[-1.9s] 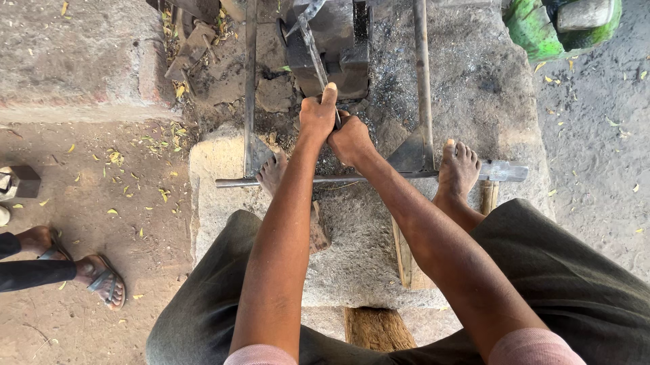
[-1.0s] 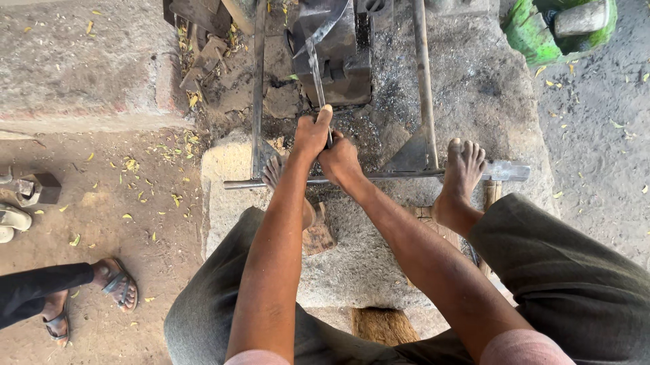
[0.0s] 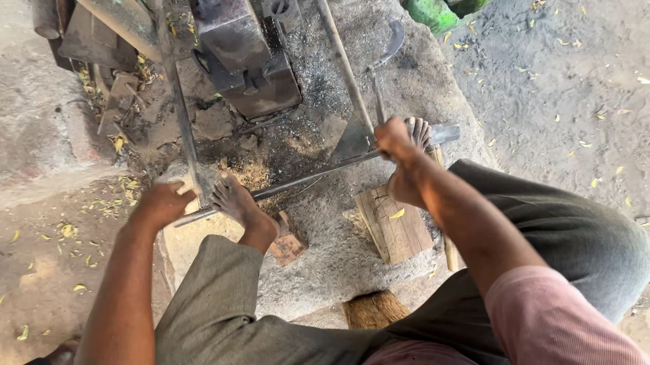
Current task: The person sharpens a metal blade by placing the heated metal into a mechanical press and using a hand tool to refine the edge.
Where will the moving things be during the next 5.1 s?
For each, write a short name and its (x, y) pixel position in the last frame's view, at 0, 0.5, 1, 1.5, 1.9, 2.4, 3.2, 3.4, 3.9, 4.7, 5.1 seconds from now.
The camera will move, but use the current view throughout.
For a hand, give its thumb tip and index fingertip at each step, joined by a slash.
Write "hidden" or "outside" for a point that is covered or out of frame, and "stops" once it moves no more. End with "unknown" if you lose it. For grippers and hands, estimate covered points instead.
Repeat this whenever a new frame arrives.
long metal tongs: (380, 107) (387, 105) (413, 107) (374, 150) (361, 154) (362, 148) (363, 137) (380, 154) (379, 155) (383, 157) (384, 148)
dark blue-grey sickle blade: (395, 45) (373, 40) stops
left hand: (197, 193)/(180, 182) (195, 201)/(180, 194) (216, 176)/(197, 174) (221, 185)/(213, 194) (215, 175)/(208, 185) (223, 171)/(216, 180) (211, 221)/(203, 223) (203, 191)/(196, 189) (197, 197)/(187, 190) (204, 196)/(194, 190) (203, 193)/(193, 187)
right hand: (379, 134)/(381, 131) (403, 128)/(407, 126) (450, 116)/(454, 112) (394, 146)/(393, 143) (365, 156)/(365, 153) (337, 159)/(337, 157) (368, 149)/(369, 147) (416, 158)/(417, 155) (409, 160)/(411, 156) (410, 163)/(415, 160) (412, 154)/(418, 150)

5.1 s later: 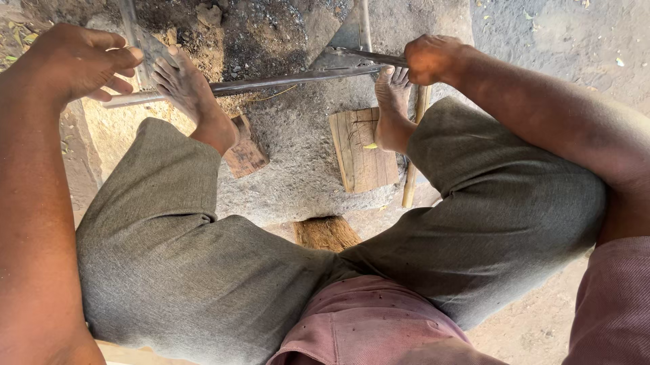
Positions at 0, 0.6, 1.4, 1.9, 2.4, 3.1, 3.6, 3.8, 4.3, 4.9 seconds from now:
long metal tongs: (382, 58) (388, 55) (385, 56) (391, 52) (390, 47) (377, 43) stops
left hand: (135, 54)/(118, 44) (131, 54)/(116, 44) (127, 58)/(111, 49) (126, 57)/(114, 51) (144, 55)/(127, 42) (135, 50)/(113, 43) (131, 54)/(109, 46) (130, 53)/(106, 45) (125, 51)/(107, 49) (120, 50)/(98, 44)
right hand: (414, 72)/(420, 69) (427, 67)/(427, 63) (421, 67)/(418, 67) (416, 72)/(419, 66) (420, 63)/(415, 57) (408, 59)/(405, 52) (406, 63)/(403, 59) (408, 62)/(404, 60) (409, 61)/(405, 60) (407, 60)/(399, 56)

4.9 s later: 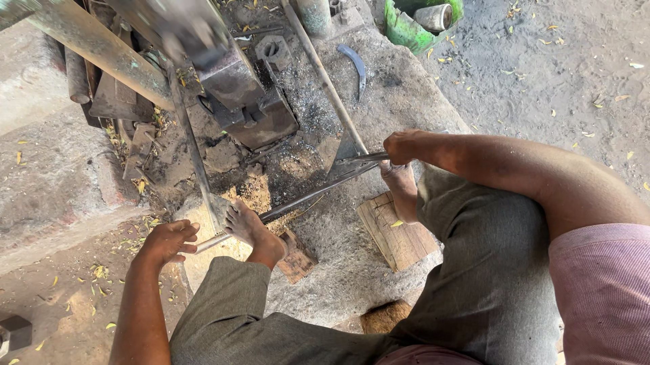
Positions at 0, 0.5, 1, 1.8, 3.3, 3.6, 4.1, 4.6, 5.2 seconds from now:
long metal tongs: (370, 157) (372, 158) (372, 159) (373, 158) (373, 160) (374, 161) (359, 146) (379, 53) (368, 62)
left hand: (198, 226)/(189, 225) (198, 228)/(189, 227) (198, 228)/(188, 226) (198, 228)/(190, 227) (196, 232)/(186, 230) (194, 233)/(185, 232) (163, 240)/(159, 233) (249, 213)/(235, 217) (251, 188)/(242, 207)
right hand: (399, 157)/(394, 155) (400, 160)/(399, 159) (401, 160)/(399, 158) (402, 160)/(402, 158) (401, 161)/(405, 162) (404, 163)/(410, 164) (364, 153)/(364, 156) (374, 92)/(369, 80) (368, 81)/(372, 72)

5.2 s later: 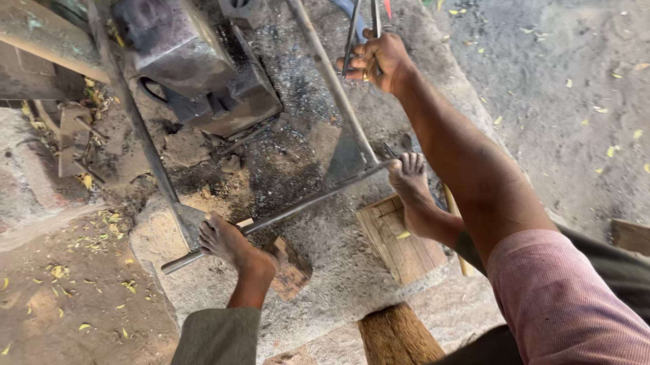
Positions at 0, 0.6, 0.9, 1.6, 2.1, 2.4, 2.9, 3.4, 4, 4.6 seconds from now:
long metal tongs: (364, 22) (346, 24) (346, 18) (336, 34) (360, 36) (372, 124) (320, 123) (316, 89) (277, 116) (274, 99)
red-hot sickle blade: (388, 8) (369, 15) (378, 10) (357, 22) (376, 24) (357, 70) hidden hidden hidden (187, 70)
left hand: (212, 218)/(202, 233) (211, 216)/(202, 228) (209, 216)/(203, 225) (211, 221)/(213, 237) (215, 228)/(213, 238) (217, 258)/(216, 261) (201, 273)/(205, 270) (198, 254)/(206, 256) outside outside
right hand: (363, 55)/(367, 34) (347, 42)/(353, 15) (348, 36)/(348, 24) (340, 46)/(342, 33) (352, 53)/(354, 58) (382, 149)/(383, 147) (338, 154)/(336, 149) (317, 111)/(310, 89) (293, 134)/(283, 117) (318, 137)/(317, 99)

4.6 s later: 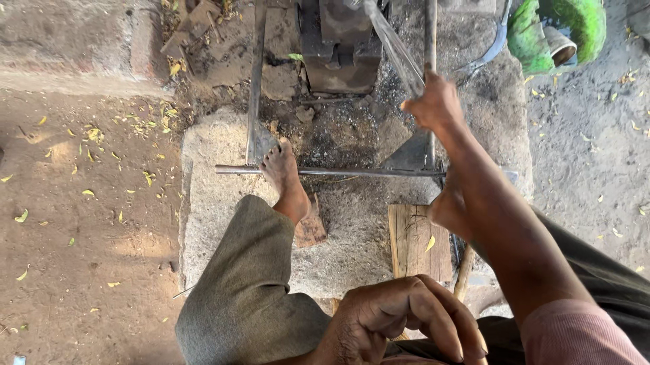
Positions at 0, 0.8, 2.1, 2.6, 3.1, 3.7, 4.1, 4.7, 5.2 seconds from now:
long metal tongs: (400, 59) (393, 59) (402, 57) (414, 64) (419, 77) (410, 66) (401, 60) (401, 58) (406, 61)
red-hot sickle blade: (355, 3) outside outside outside outside outside outside outside outside
left hand: (359, 319)/(445, 352) (390, 84)/(374, 89) (418, 79)/(414, 98) (436, 90)/(435, 103) (448, 101)/(439, 108) (433, 93)/(424, 114) (424, 83)/(419, 103) (425, 82)/(421, 103) (429, 86)/(427, 106)
right hand: (417, 104)/(431, 76) (390, 97)/(388, 100) (405, 92)/(402, 103) (420, 103)/(420, 115) (431, 117)/(432, 125) (428, 116)/(421, 120) (416, 101)/(409, 104) (412, 98)/(410, 109) (420, 101)/(417, 115)

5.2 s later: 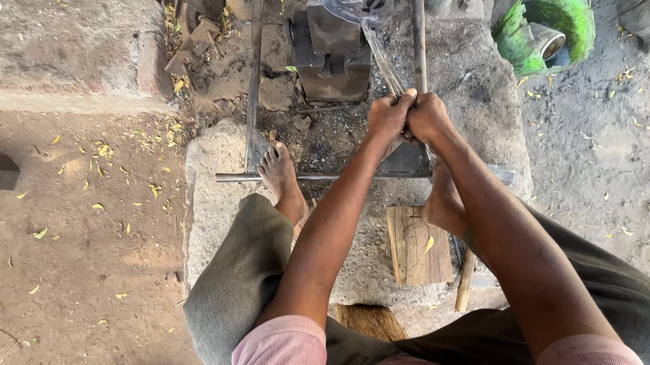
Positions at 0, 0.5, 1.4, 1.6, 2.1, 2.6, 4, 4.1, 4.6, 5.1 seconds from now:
long metal tongs: (389, 71) (396, 77) (408, 92) (407, 91) (397, 83) (382, 66) (398, 69) (401, 71) (404, 80) (389, 76)
red-hot sickle blade: (339, 9) (339, 14) (348, 22) (356, 23) (363, 6) (370, 5) (375, 4) (374, 4) (362, 11) (353, 6)
left hand: (412, 92)/(412, 111) (422, 93)/(423, 114) (437, 115)/(431, 134) (428, 115)/(422, 135) (409, 104)/(404, 119) (389, 88)/(387, 100) (405, 95)/(401, 97) (408, 97)/(396, 93) (420, 105)/(395, 101) (402, 100)/(402, 109)
right hand: (405, 107)/(403, 120) (415, 112)/(414, 122) (423, 133)/(421, 140) (415, 131)/(413, 139) (398, 118)/(392, 125) (378, 100)/(376, 106) (397, 106)/(396, 114) (399, 107)/(398, 117) (404, 121)/(404, 129) (392, 121)/(390, 124)

